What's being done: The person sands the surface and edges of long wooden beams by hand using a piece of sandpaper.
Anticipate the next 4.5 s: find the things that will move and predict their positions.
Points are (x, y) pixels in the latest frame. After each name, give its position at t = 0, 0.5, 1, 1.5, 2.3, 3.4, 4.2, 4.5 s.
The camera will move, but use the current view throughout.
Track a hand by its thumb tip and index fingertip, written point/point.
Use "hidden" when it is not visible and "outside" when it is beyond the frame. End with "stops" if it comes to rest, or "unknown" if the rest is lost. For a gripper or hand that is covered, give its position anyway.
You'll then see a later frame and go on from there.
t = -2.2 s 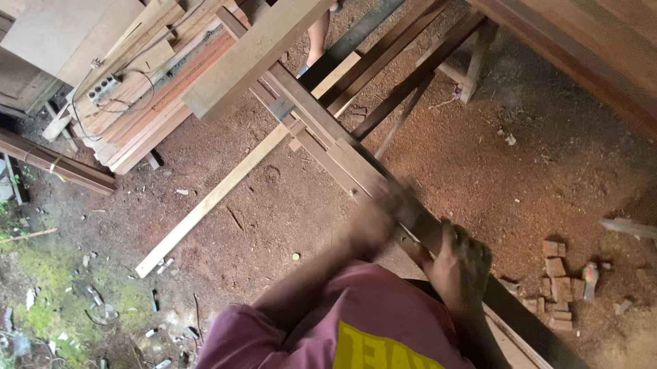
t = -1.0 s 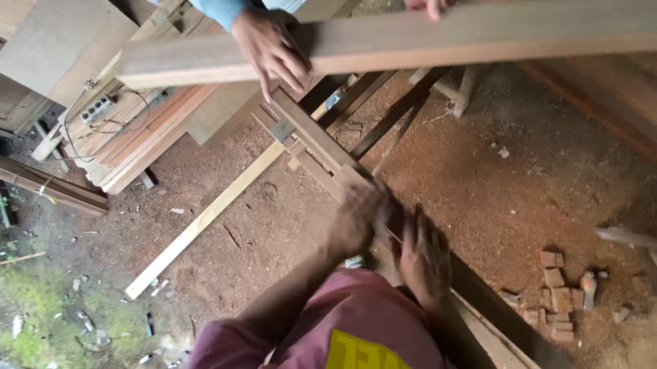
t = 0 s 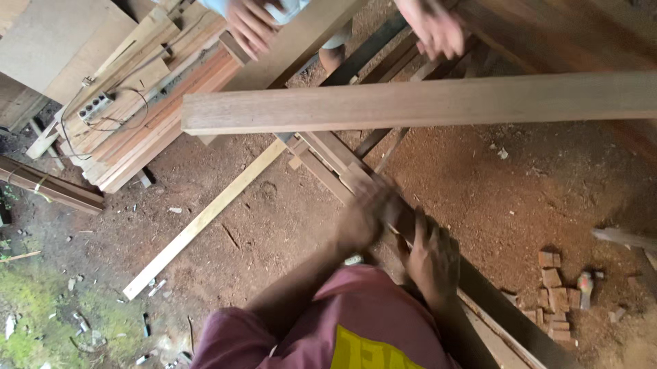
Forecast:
dark brown sandpaper: (386, 203) (379, 193) (399, 214) (380, 194) (411, 235) (403, 232) (380, 204) (503, 307)
long planed wooden beam: (467, 279) (465, 278) (466, 274) (470, 277) (480, 288) (497, 307) (491, 307) (519, 344)
left hand: (383, 208)/(390, 181) (379, 196)/(389, 171) (391, 211)/(399, 180) (377, 210)/(384, 180) (406, 226)/(417, 203) (394, 230)/(403, 195) (374, 154)/(365, 171) (371, 162)/(360, 173)
right hand: (397, 235)/(424, 208) (398, 234)/(423, 204) (395, 234)/(426, 202) (401, 234)/(426, 202) (389, 251)/(436, 203) (398, 223)/(424, 192) (370, 210)/(393, 180) (474, 290)/(513, 280)

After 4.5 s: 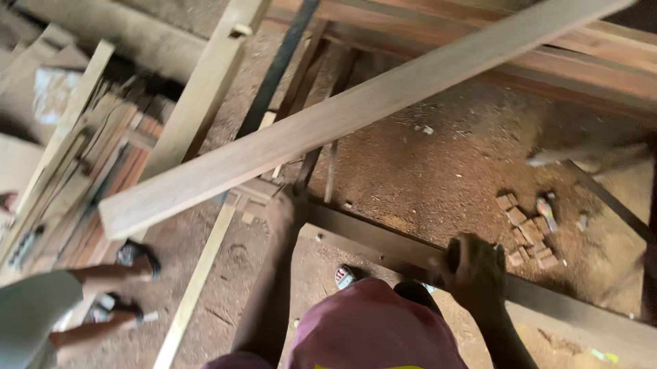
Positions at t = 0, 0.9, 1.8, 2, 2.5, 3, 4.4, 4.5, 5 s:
dark brown sandpaper: (456, 256) (513, 293) (530, 315) outside (628, 357) (582, 335) outside outside outside
long planed wooden beam: (483, 282) (541, 317) (578, 342) (593, 346) (585, 340) (575, 336) outside outside outside
left hand: (299, 183)/(296, 196) (403, 258)/(398, 235) (465, 303)/(456, 270) (460, 304)/(449, 273) (510, 327)/(489, 291) (498, 321)/(491, 289) outside/(641, 330) outside/(646, 334) outside
right hand: (428, 254)/(453, 230) (484, 271)/(503, 265) (522, 305)/(525, 298) outside (609, 340)/(626, 341) (561, 325)/(576, 325) outside outside outside

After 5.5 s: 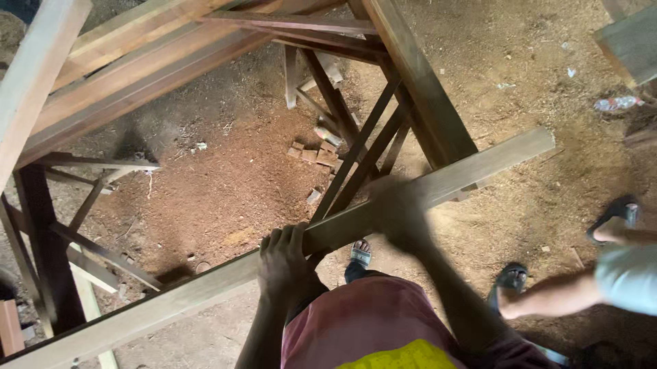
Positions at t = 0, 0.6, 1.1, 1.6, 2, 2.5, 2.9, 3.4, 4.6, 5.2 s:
dark brown sandpaper: (388, 205) (412, 190) (475, 167) (375, 213) (348, 166) (343, 158) (332, 194) (317, 213) (492, 103) (423, 146)
long planed wooden beam: (287, 251) (290, 247) (297, 245) (287, 250) (263, 230) (253, 235) (253, 241) (250, 243) (260, 234) (270, 221)
left hand: (329, 251)/(305, 227) (328, 249)/(301, 232) (328, 249)/(297, 233) (280, 266)/(242, 252) (258, 233)/(231, 230) (267, 228)/(241, 207) (316, 239)/(270, 195) (320, 239)/(282, 195) (400, 190)/(375, 147) (426, 200)/(378, 139)
right hand: (381, 197)/(383, 190) (397, 193)/(405, 192) (450, 161)/(461, 144) (351, 242)/(360, 191) (331, 182)/(343, 149) (326, 172)/(338, 139) (313, 213)/(317, 180) (301, 238)/(302, 204) (451, 133)/(475, 88) (411, 153)/(408, 118)

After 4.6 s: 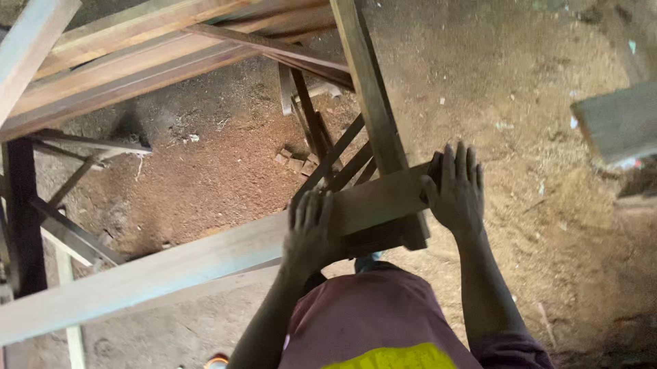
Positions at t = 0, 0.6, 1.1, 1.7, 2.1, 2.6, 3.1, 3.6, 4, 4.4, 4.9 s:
dark brown sandpaper: (438, 170) (370, 197) (340, 201) (324, 202) (327, 205) (272, 207) (201, 235) (235, 229) (221, 242) (225, 245) (196, 260)
long planed wooden beam: (195, 260) (199, 254) (192, 252) (209, 243) (208, 241) (204, 234) (214, 231) (191, 243) (172, 258) (175, 266) (170, 273)
left hand: (346, 233)/(325, 190) (362, 251)/(324, 186) (367, 216)/(357, 182) (314, 213)/(310, 187) (306, 218)/(300, 194) (264, 219)/(243, 198) (227, 241)/(205, 219) (227, 238)/(219, 215) (225, 248)/(211, 228) (228, 257)/(222, 233) (196, 263)/(188, 246)
right hand: (398, 191)/(424, 153) (359, 202)/(360, 168) (384, 169)/(390, 141) (359, 162)/(358, 142) (344, 165)/(337, 151) (328, 166)/(328, 144) (291, 193)/(277, 176) (257, 208)/(254, 182) (237, 216)/(241, 197) (235, 226)/(243, 207) (214, 240)/(219, 221)

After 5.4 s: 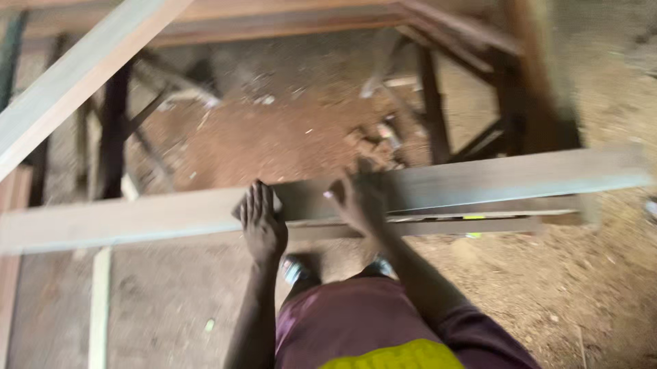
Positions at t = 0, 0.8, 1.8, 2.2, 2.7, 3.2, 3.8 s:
dark brown sandpaper: (257, 207) (205, 197) (118, 207) (142, 209) (102, 201) (23, 215) (73, 219)
long planed wooden beam: (313, 202) (278, 193) (240, 184) (235, 196) (181, 194) (129, 197) (143, 199)
left hand: (288, 207)/(274, 185) (213, 198)/(200, 175) (135, 210)/(114, 189) (151, 219)/(127, 193) (105, 212)/(87, 191) (49, 219)/(29, 198) (72, 223)/(54, 196)
right hand: (324, 193)/(338, 164) (281, 173)/(294, 158) (220, 180)/(225, 172) (202, 195)/(199, 176) (147, 201)/(135, 176) (103, 203)/(91, 183) (104, 201)/(92, 188)

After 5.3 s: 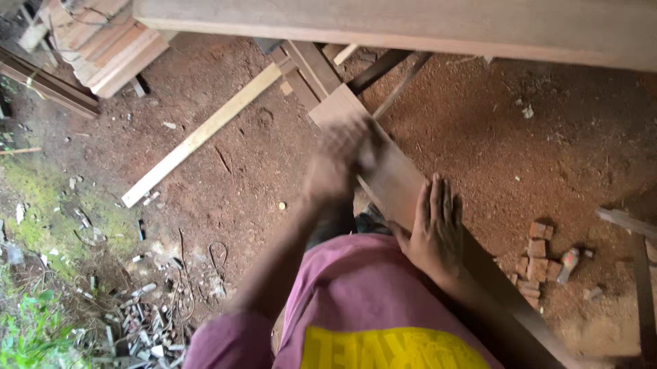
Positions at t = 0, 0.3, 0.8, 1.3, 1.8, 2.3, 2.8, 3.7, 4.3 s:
dark brown sandpaper: (363, 146) (390, 188) (388, 171) (378, 150) (403, 198) (421, 228) (381, 175) (503, 336) (493, 330)
long planed wooden beam: (477, 272) (477, 268) (482, 277) (483, 275) (483, 275) (491, 286) (493, 306) outside outside
left hand: (368, 171)/(379, 136) (385, 207)/(405, 176) (371, 183)/(390, 155) (382, 172)/(385, 139) (392, 211)/(411, 185) (373, 130)/(359, 92) (369, 136)/(360, 99) (405, 220)/(427, 195) (426, 223)/(433, 206)
right hand: (387, 220)/(428, 177) (383, 227)/(423, 176) (405, 231)/(433, 178) (434, 244)/(442, 183) (405, 210)/(429, 168) (391, 250)/(427, 196) (350, 200)/(396, 150) (487, 307)/(527, 318) (478, 294)/(524, 318)

